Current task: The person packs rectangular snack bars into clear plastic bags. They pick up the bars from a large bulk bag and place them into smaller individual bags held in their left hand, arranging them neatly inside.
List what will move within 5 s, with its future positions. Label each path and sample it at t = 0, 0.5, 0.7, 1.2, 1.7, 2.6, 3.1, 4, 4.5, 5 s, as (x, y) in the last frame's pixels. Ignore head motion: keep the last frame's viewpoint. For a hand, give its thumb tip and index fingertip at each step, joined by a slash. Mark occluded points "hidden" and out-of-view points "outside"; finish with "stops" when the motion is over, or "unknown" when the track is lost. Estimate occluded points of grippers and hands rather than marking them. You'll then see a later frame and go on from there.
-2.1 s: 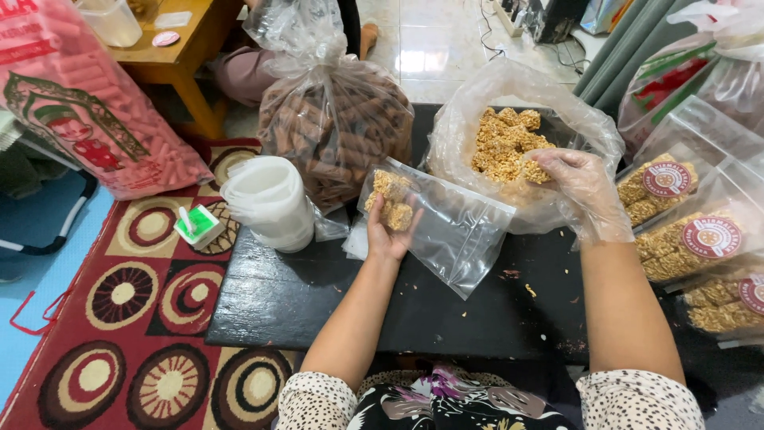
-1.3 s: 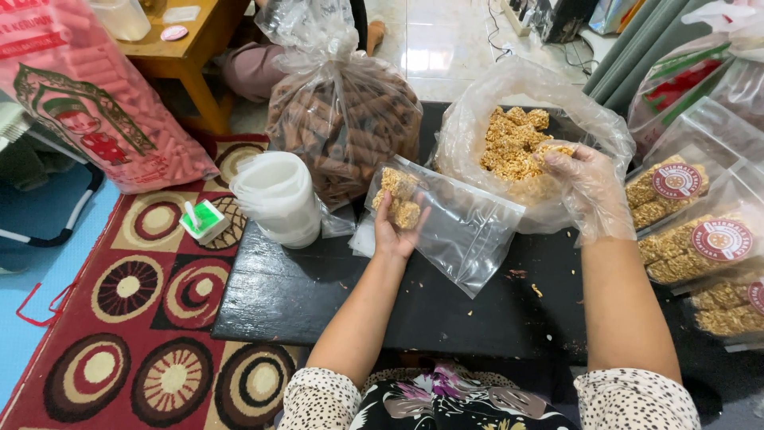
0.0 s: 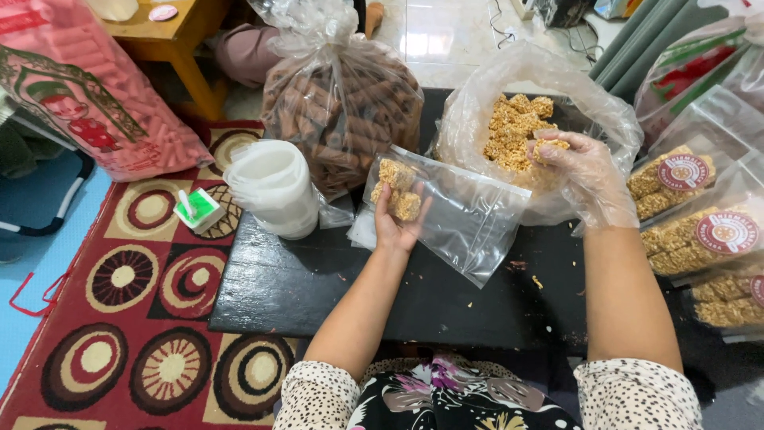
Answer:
golden puffed rice bar: (547, 150) (568, 231) (531, 250) (467, 231) (418, 201) (415, 205) (416, 201) (414, 200) (405, 198) (402, 199)
left hand: (387, 187)/(396, 180) (386, 188)/(396, 181) (383, 187)/(399, 185) (388, 184)/(401, 182) (397, 180)/(410, 179) (403, 181)/(417, 181) (419, 193)/(421, 185) (413, 191)/(421, 187) (397, 186)/(414, 186) (389, 188)/(410, 185)
right hand: (540, 149)/(540, 138) (579, 236)/(550, 215) (524, 261)/(514, 235) (455, 242)/(446, 217) (412, 203)/(427, 180) (409, 226)/(416, 183) (420, 223)/(418, 180) (419, 216)/(420, 179) (456, 226)/(438, 198) (570, 178)/(560, 165)

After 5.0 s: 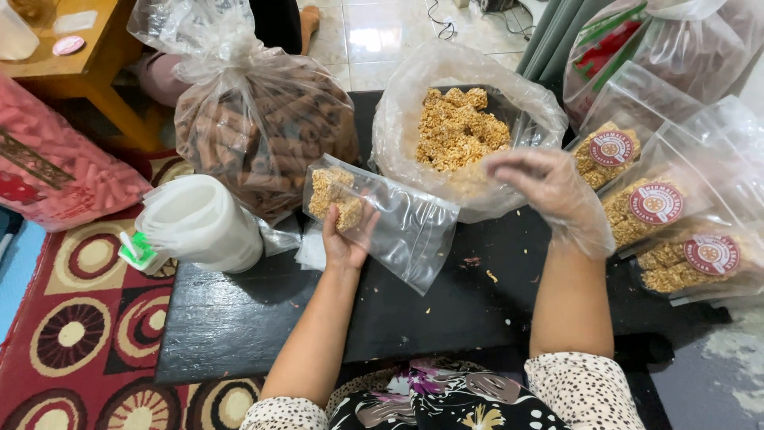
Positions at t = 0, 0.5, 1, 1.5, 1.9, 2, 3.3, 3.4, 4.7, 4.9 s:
right hand: (496, 179)/(485, 166) (489, 162)/(490, 136) (477, 129)/(474, 128) (467, 137)/(469, 129) (473, 131)/(469, 132) (473, 130)/(474, 135) (490, 107)/(479, 110) (494, 107)/(480, 106) (463, 162)/(456, 128) (459, 164)/(453, 127)

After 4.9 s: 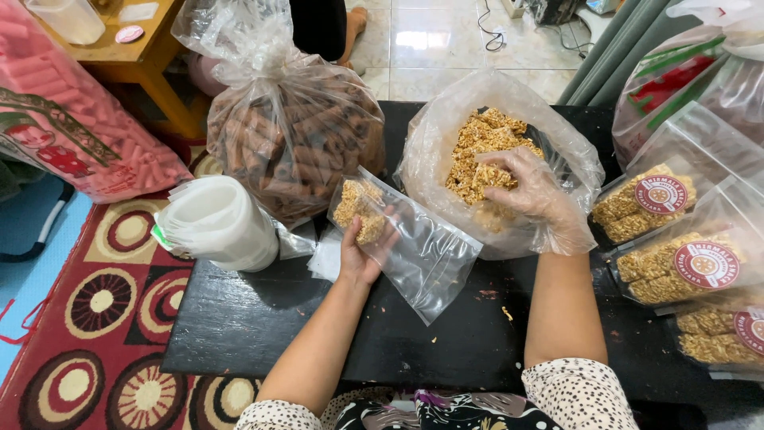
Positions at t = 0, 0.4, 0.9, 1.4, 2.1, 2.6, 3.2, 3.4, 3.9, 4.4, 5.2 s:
golden puffed rice bar: (494, 177) (507, 158) (496, 173) (492, 178) (495, 178) (490, 185) (493, 179) (499, 165) (495, 160) (498, 159) (508, 162)
right hand: (482, 196)/(480, 157) (494, 174)/(502, 145) (488, 174)/(490, 159) (495, 160)/(498, 140) (473, 189)/(483, 170) (476, 177)/(485, 172) (488, 196)/(489, 152) (490, 183)/(511, 133) (483, 178)/(502, 148) (486, 173)/(494, 146) (525, 156)/(511, 139)

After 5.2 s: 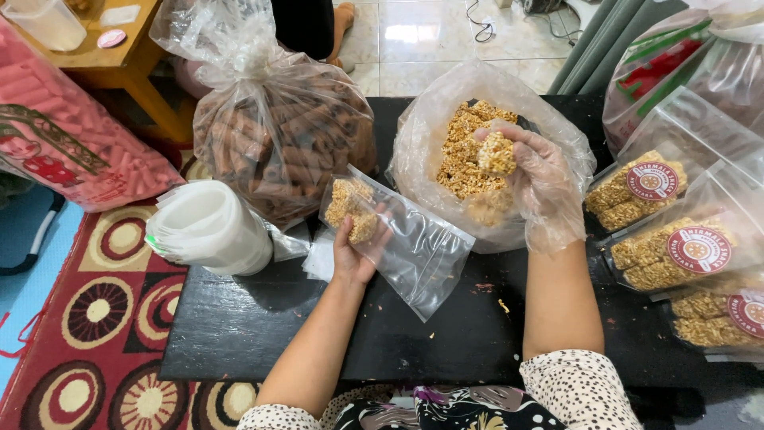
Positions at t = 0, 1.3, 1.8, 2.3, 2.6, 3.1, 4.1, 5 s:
golden puffed rice bar: (497, 153) (506, 139) (510, 141) (501, 146) (502, 148) (497, 144) (497, 147) (469, 286)
right hand: (513, 146)/(499, 129) (532, 127)/(503, 114) (535, 133)/(507, 119) (525, 139)/(499, 121) (524, 140)/(498, 125) (513, 141)/(498, 122) (482, 164)/(498, 129) (452, 308)/(453, 272)

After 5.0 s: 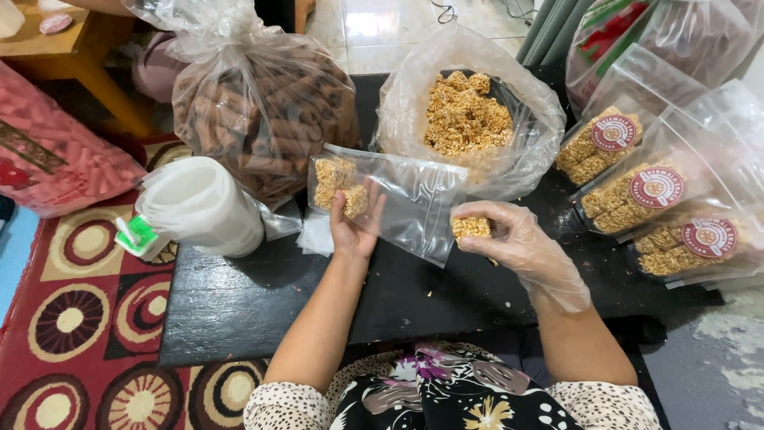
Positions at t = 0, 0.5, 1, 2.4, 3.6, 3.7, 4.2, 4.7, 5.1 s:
small clear zip pouch: (389, 201) (390, 198) (402, 202) (404, 201) (404, 201) (405, 202) (405, 203) (404, 205) (390, 200)
golden puffed rice bar: (472, 228) (451, 220) (392, 206) (380, 191) (370, 179) (372, 180) (375, 177) (374, 177) (368, 177)
left hand: (340, 193)/(358, 186) (343, 190)/(360, 184) (354, 189)/(366, 185) (352, 193)/(365, 188) (356, 196)/(362, 190) (356, 192)/(363, 186) (352, 189)/(365, 186) (360, 193)/(366, 191) (347, 189)/(357, 184)
right hand: (457, 251)/(455, 218) (454, 243)/(454, 206) (394, 229)/(383, 198) (380, 212)/(375, 184) (390, 203)/(370, 185) (394, 205)/(375, 185) (382, 207)/(369, 188) (397, 209)/(375, 192) (411, 221)/(384, 200)

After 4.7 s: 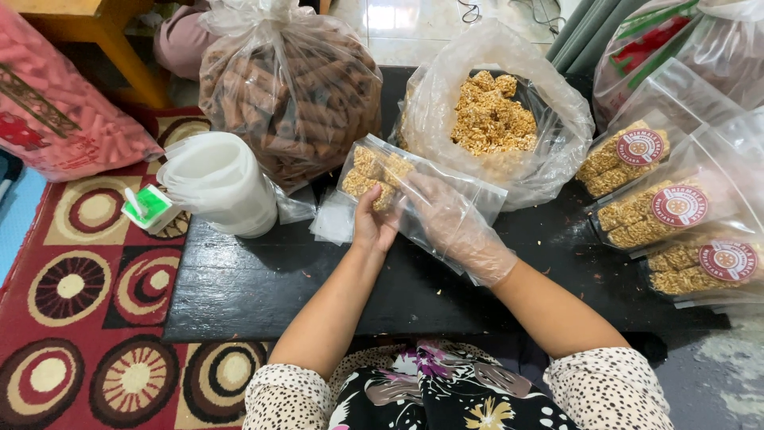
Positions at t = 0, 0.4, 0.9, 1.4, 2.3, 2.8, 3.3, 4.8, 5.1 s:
golden puffed rice bar: (382, 196) (371, 193) (372, 194) (370, 192) (368, 191) (372, 190) stops
left hand: (379, 184)/(384, 183) (367, 179)/(376, 175) (365, 184)/(375, 182) (365, 179)/(375, 177) (359, 179)/(370, 176) (368, 182)/(377, 180) stops
right hand: (419, 204)/(398, 185) (436, 217)/(412, 193) (520, 118)/(512, 108) (538, 104)/(539, 110) (486, 92)/(483, 81) (460, 91)/(459, 86) (454, 81)/(461, 77) (480, 122)/(476, 117) (500, 102)/(501, 106)

